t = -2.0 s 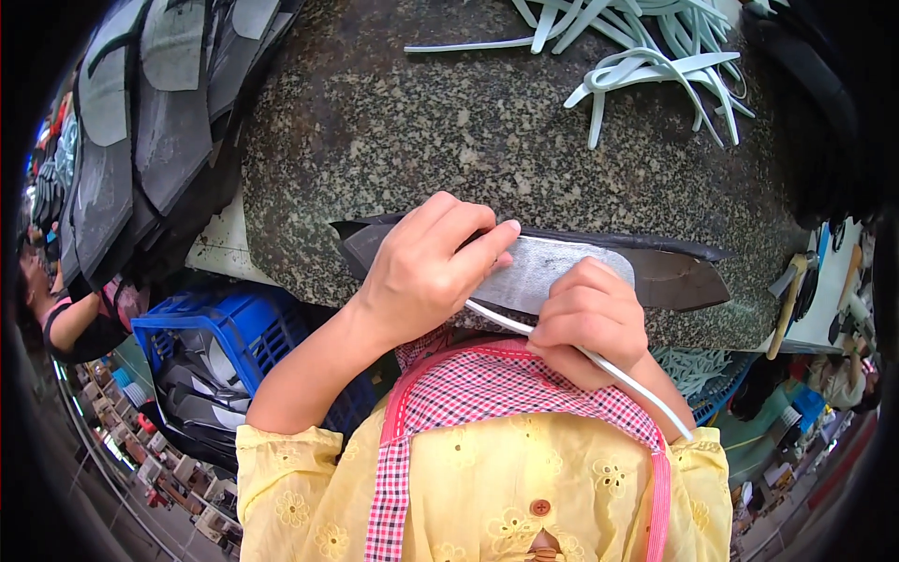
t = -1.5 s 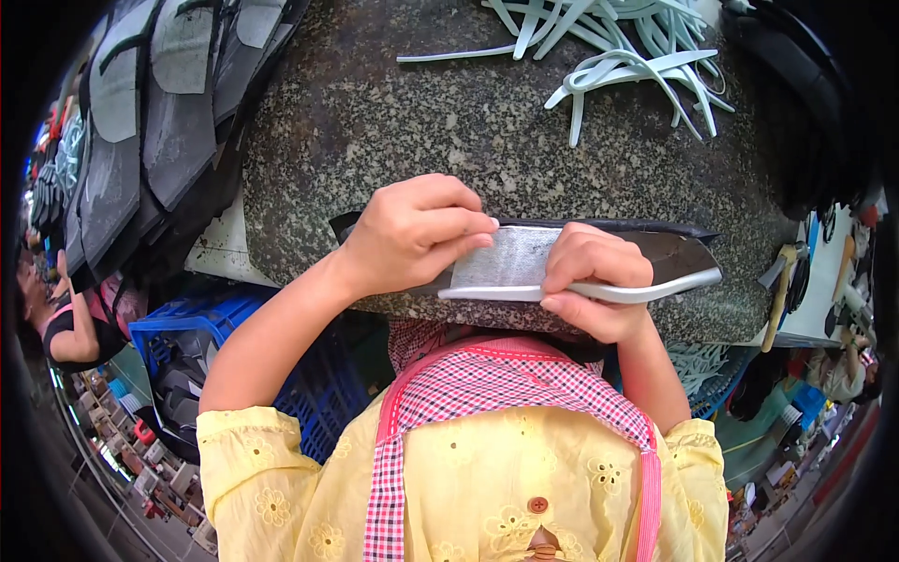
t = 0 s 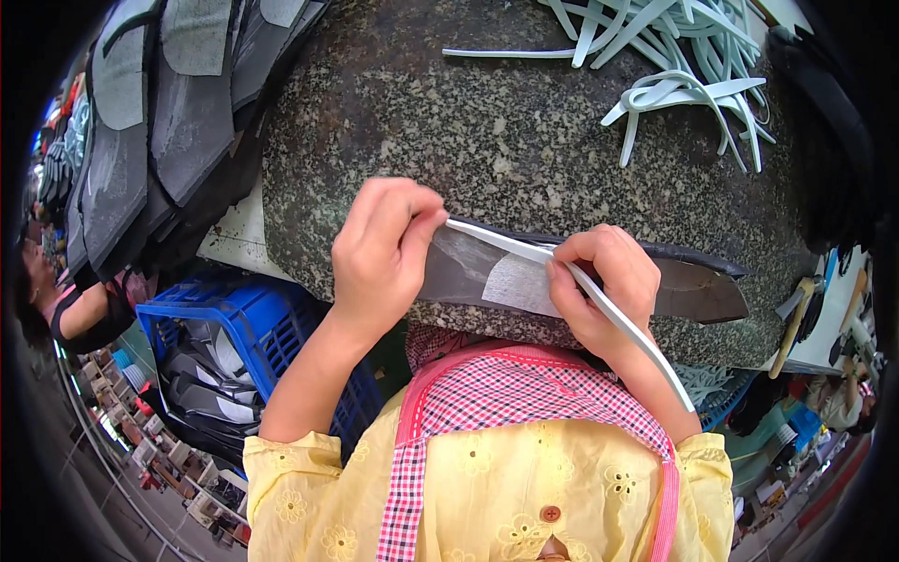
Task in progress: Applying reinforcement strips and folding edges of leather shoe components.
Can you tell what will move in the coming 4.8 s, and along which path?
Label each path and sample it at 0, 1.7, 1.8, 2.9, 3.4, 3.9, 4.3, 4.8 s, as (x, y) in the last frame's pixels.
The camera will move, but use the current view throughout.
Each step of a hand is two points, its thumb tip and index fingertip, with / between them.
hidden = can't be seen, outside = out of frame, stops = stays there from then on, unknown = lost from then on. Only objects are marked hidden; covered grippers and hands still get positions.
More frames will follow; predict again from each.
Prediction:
black leather shoe upper with grey lining: (531, 278) (564, 287) (564, 287) (564, 278) (568, 276) (572, 271) (574, 269) (563, 268)
pale blue reinforcement strip: (579, 274) (583, 262) (583, 262) (575, 248) (571, 243) (573, 243) (573, 242) (563, 235)
left hand: (441, 230)/(437, 213) (517, 293)/(548, 259) (518, 293)/(548, 258) (588, 307)/(620, 269) (585, 303)/(631, 256) (583, 296)/(642, 257) (585, 296)/(643, 253) (592, 302)/(648, 246)
right hand: (557, 265)/(567, 261) (610, 270)/(623, 268) (609, 270)/(623, 267) (660, 269)/(673, 264) (675, 262)/(691, 265) (677, 248)/(692, 256) (678, 245)/(690, 251) (686, 217)/(708, 217)

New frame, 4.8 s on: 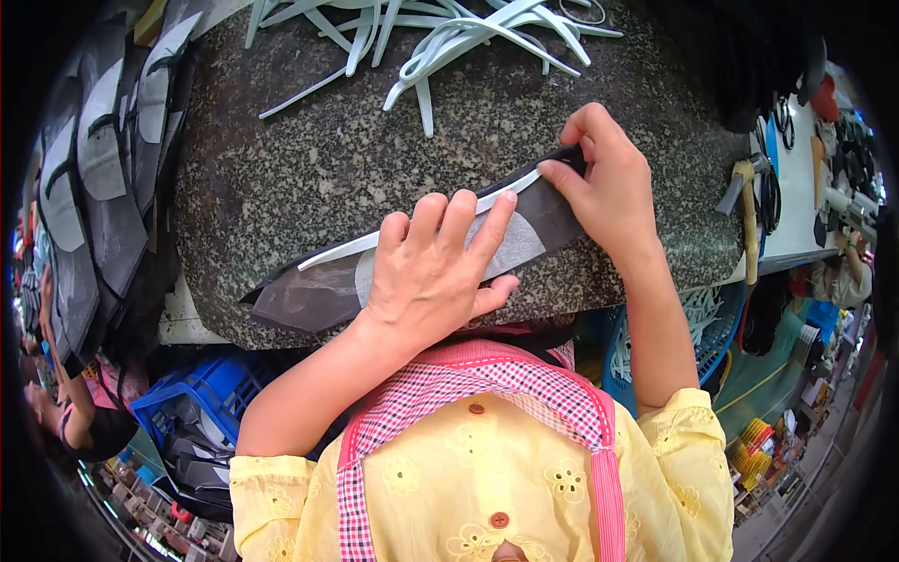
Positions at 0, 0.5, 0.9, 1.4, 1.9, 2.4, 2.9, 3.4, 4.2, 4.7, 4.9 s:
black leather shoe upper with grey lining: (438, 256) (445, 236) (446, 249) (447, 250) (447, 248) (440, 252) (410, 266) (427, 260) (422, 262) (418, 226) (435, 216)
pale blue reinforcement strip: (427, 225) (432, 202) (431, 215) (434, 219) (431, 221) (432, 215) (405, 228) (430, 230) (417, 229) (416, 182) (424, 165)
left hand: (489, 279)/(513, 201) (493, 263)/(488, 188) (512, 295)/(497, 197) (521, 301)/(516, 192) (522, 289)/(539, 177) (490, 298)/(479, 237) (345, 282)/(336, 252) (345, 277)/(345, 251) (306, 261)/(277, 246) (402, 278)/(408, 254) (397, 208)/(389, 192)
right hand: (558, 158)/(577, 146) (561, 207)/(581, 171) (555, 167)/(567, 161) (556, 164)/(570, 161) (549, 158)/(565, 149) (533, 242)/(544, 198) (449, 306)/(424, 235) (430, 302)/(388, 252) (446, 307)/(386, 250) (490, 257)/(456, 219) (472, 181)/(457, 142)

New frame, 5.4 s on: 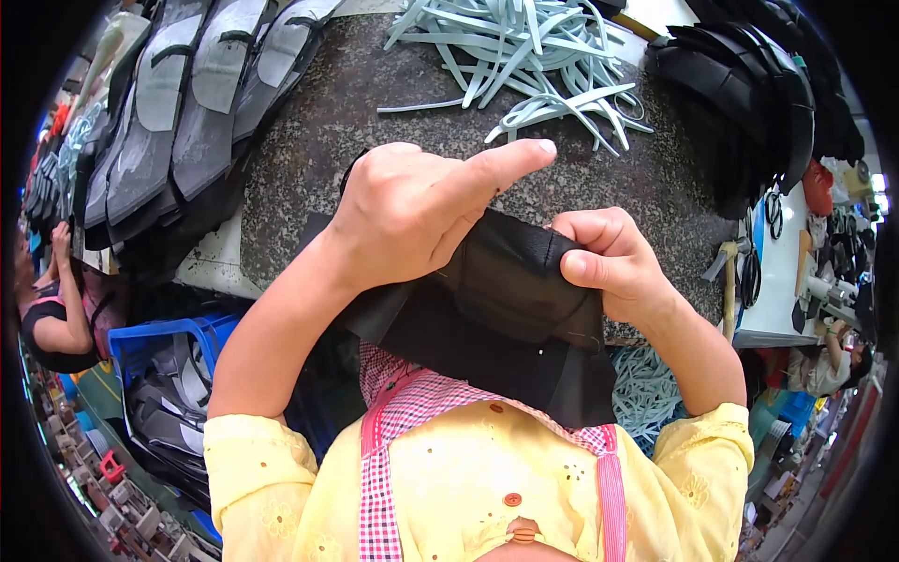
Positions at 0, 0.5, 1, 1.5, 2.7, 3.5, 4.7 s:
black leather shoe upper with grey lining: (492, 295) (487, 249) (478, 257) (471, 277) (486, 279) stops
pale blue reinforcement strip: (497, 224) (493, 256) (481, 258) (571, 253) hidden hidden hidden
left hand: (480, 178)/(527, 147) (463, 200)/(469, 169) (467, 224)/(465, 196) (462, 306)/(452, 294) (518, 280)/(525, 258) (538, 300)/(527, 289) (539, 296)/(536, 291)
right hand: (561, 263)/(549, 271) (499, 328)/(499, 306) (485, 322)/(488, 308) (487, 332)/(475, 301) (575, 295)/(582, 268) (554, 300)/(556, 265) (596, 247)/(605, 249)

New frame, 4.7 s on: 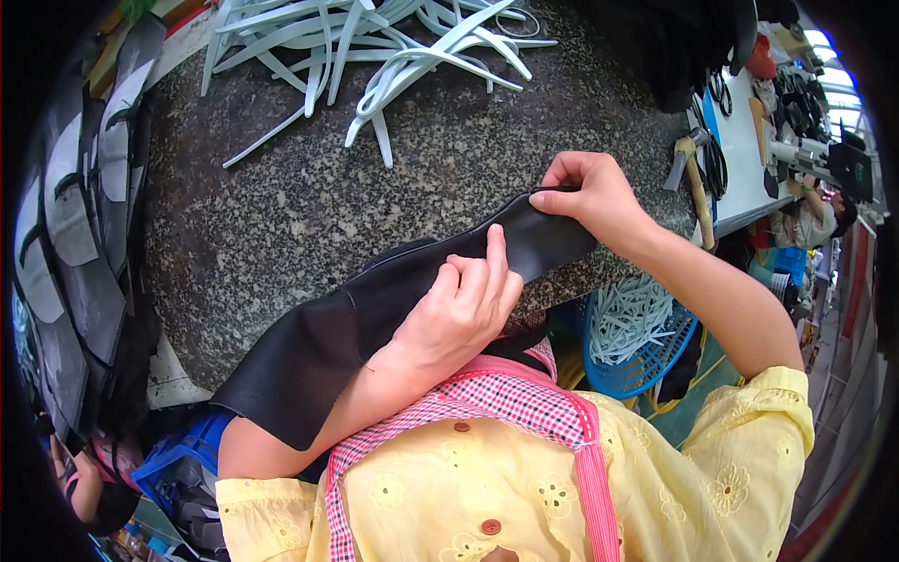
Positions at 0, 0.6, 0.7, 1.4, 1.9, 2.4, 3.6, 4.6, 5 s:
black leather shoe upper with grey lining: (414, 288) (411, 296) (408, 295) (407, 286) (429, 286) (434, 268) (430, 278) stops
pale blue reinforcement strip: hidden hidden hidden (308, 277) (344, 292) (351, 280) hidden hidden hidden
left hand: (484, 281)/(478, 278) (463, 312)/(464, 277) (463, 311)/(465, 275) (284, 304)/(214, 184) (309, 290)/(220, 350) (374, 328)/(373, 295) (288, 286)/(229, 220) (311, 297)/(302, 271) (300, 324)/(307, 290)
right hand: (531, 198)/(542, 196) (509, 279)/(487, 243) (550, 234)/(527, 201) (446, 313)/(398, 276) (410, 277)/(400, 260) (390, 260)/(394, 248) (425, 299)/(386, 278) (400, 311)/(362, 278) (401, 314)/(365, 285)

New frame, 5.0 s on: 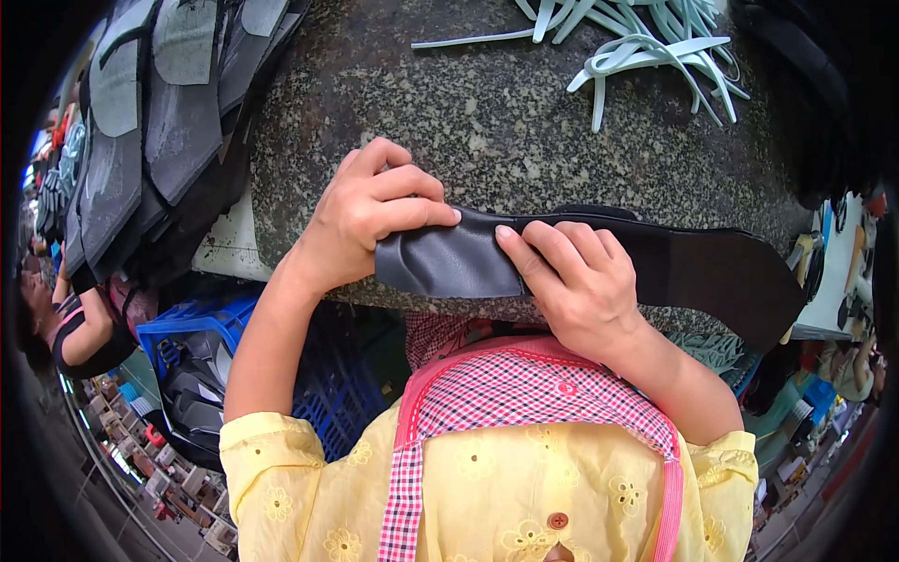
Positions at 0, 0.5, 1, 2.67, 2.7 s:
black leather shoe upper with grey lining: (590, 257) (587, 258) (587, 255) (568, 253) (568, 252)
left hand: (423, 242)/(450, 210) (421, 250)/(451, 221) (447, 240)/(461, 189) (417, 240)/(368, 187) (413, 239)/(367, 185)
right hand: (534, 276)/(514, 232) (533, 284)/(500, 235) (527, 301)/(498, 237) (459, 295)/(440, 218) (453, 288)/(441, 216)

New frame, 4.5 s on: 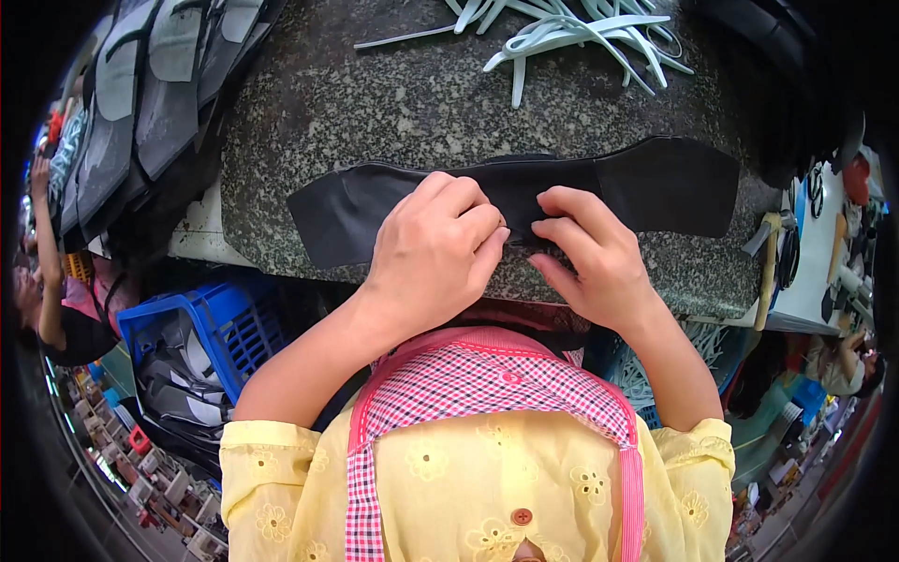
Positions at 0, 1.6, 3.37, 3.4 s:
black leather shoe upper with grey lining: (520, 200) (499, 208) (565, 371) (569, 382)
left hand: (495, 238)/(489, 229) (336, 185)/(331, 178) (583, 438)/(538, 377) (579, 455)/(534, 399)
right hand: (540, 261)/(544, 225) (519, 243)/(525, 243) (596, 401)/(662, 350) (597, 426)/(668, 370)

